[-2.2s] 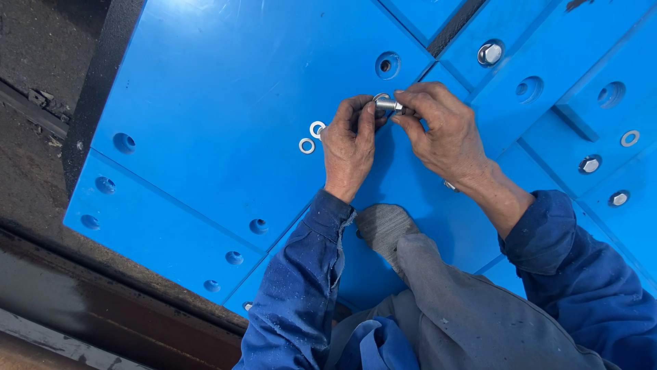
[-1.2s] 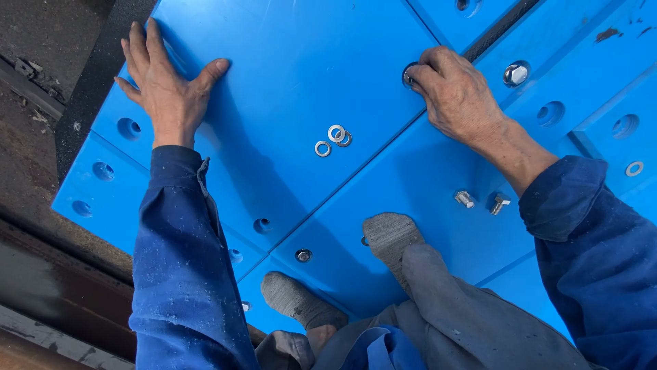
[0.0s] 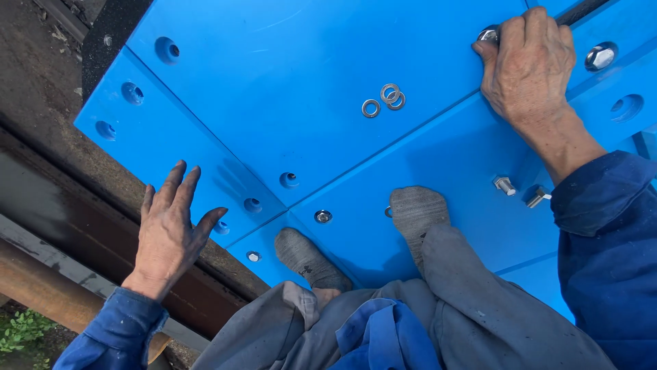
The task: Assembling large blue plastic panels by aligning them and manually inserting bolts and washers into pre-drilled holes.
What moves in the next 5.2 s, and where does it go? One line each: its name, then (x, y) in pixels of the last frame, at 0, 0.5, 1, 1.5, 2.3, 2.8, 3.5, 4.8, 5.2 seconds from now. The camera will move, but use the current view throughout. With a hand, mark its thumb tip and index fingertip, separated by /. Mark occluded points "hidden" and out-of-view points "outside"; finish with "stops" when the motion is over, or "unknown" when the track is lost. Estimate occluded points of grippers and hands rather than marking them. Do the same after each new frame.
steel hex bolt: (504, 185) (504, 185) (504, 185) (504, 185) (504, 185) (500, 190) (288, 200) hidden hidden
flat steel washer: (371, 108) (371, 108) (371, 108) (371, 108) (371, 108) (311, 163) (277, 188) hidden hidden
left hand: (227, 211)/(198, 166) (293, 216)/(257, 190) (301, 215)/(260, 188) (303, 216)/(262, 189) (343, 166)/(342, 142) (323, 193)/(310, 167) (298, 215)/(255, 186) (288, 211)/(258, 190) (293, 208)/(262, 188)
right hand: (488, 57)/(508, 49) (498, 59)/(505, 45) (487, 55)/(508, 37) (492, 55)/(514, 37) (506, 46)/(501, 33) (490, 202)/(506, 193) (289, 194)/(279, 189) (288, 195)/(279, 188) (290, 193)/(285, 188)

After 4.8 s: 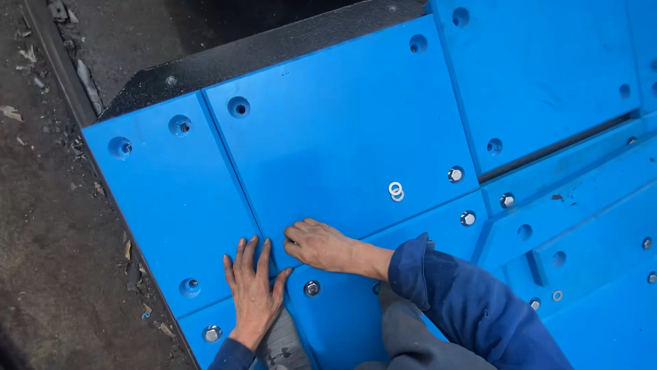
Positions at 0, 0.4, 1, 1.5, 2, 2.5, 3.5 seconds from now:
left hand: (290, 271)/(269, 243) (291, 271)/(266, 244) (290, 271)/(266, 244) (289, 270)/(265, 244) (279, 270)/(258, 244) (172, 126)/(160, 120) (95, 154)/(87, 152)

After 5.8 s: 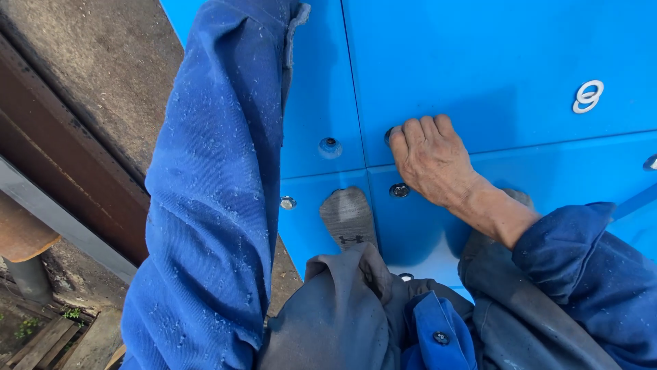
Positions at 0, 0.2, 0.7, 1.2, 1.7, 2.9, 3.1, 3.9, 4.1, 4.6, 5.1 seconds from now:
steel hex bolt: hidden hidden (619, 233) (597, 244) (582, 251) hidden hidden hidden hidden hidden outside
flat steel washer: (590, 91) (590, 91) (590, 91) (590, 91) (590, 91) hidden hidden outside outside outside hidden
right hand: (399, 137)/(404, 129) (403, 143)/(404, 133) (396, 137)/(409, 134) outside (567, 242)/(583, 239) (583, 96)/(601, 84) (627, 67)/(640, 57) outside outside outside outside

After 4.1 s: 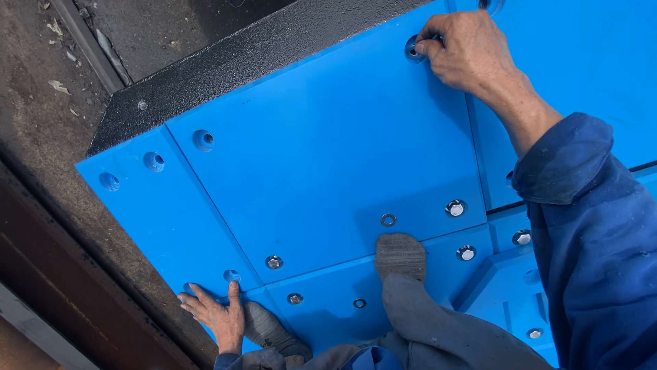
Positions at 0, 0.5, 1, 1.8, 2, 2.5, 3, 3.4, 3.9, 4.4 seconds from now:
steel hex bolt: hidden (422, 44) (404, 50) (401, 51) (402, 51) (403, 52) (408, 51) (401, 52) stops
right hand: (421, 45)/(423, 39) (422, 51)/(420, 30) (415, 57)/(415, 47) (415, 55)/(415, 48) (422, 54)/(413, 50) (421, 58)/(421, 49) (413, 70)/(431, 47) (419, 59)/(416, 50) (416, 57)/(419, 49) (418, 60)/(428, 51)

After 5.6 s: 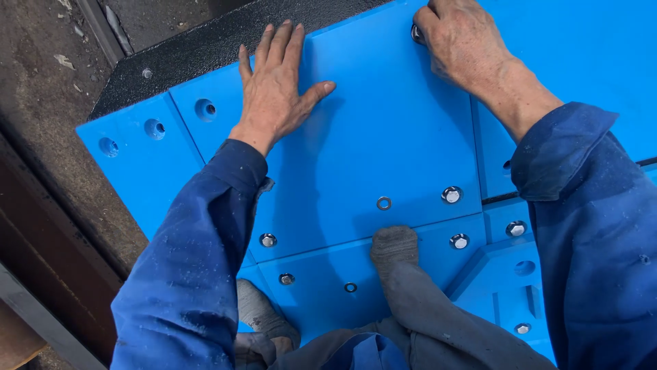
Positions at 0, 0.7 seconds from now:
left hand: (329, 90)/(297, 32) (363, 74)/(329, 15)
right hand: (433, 32)/(431, 23) (409, 33)/(432, 10)

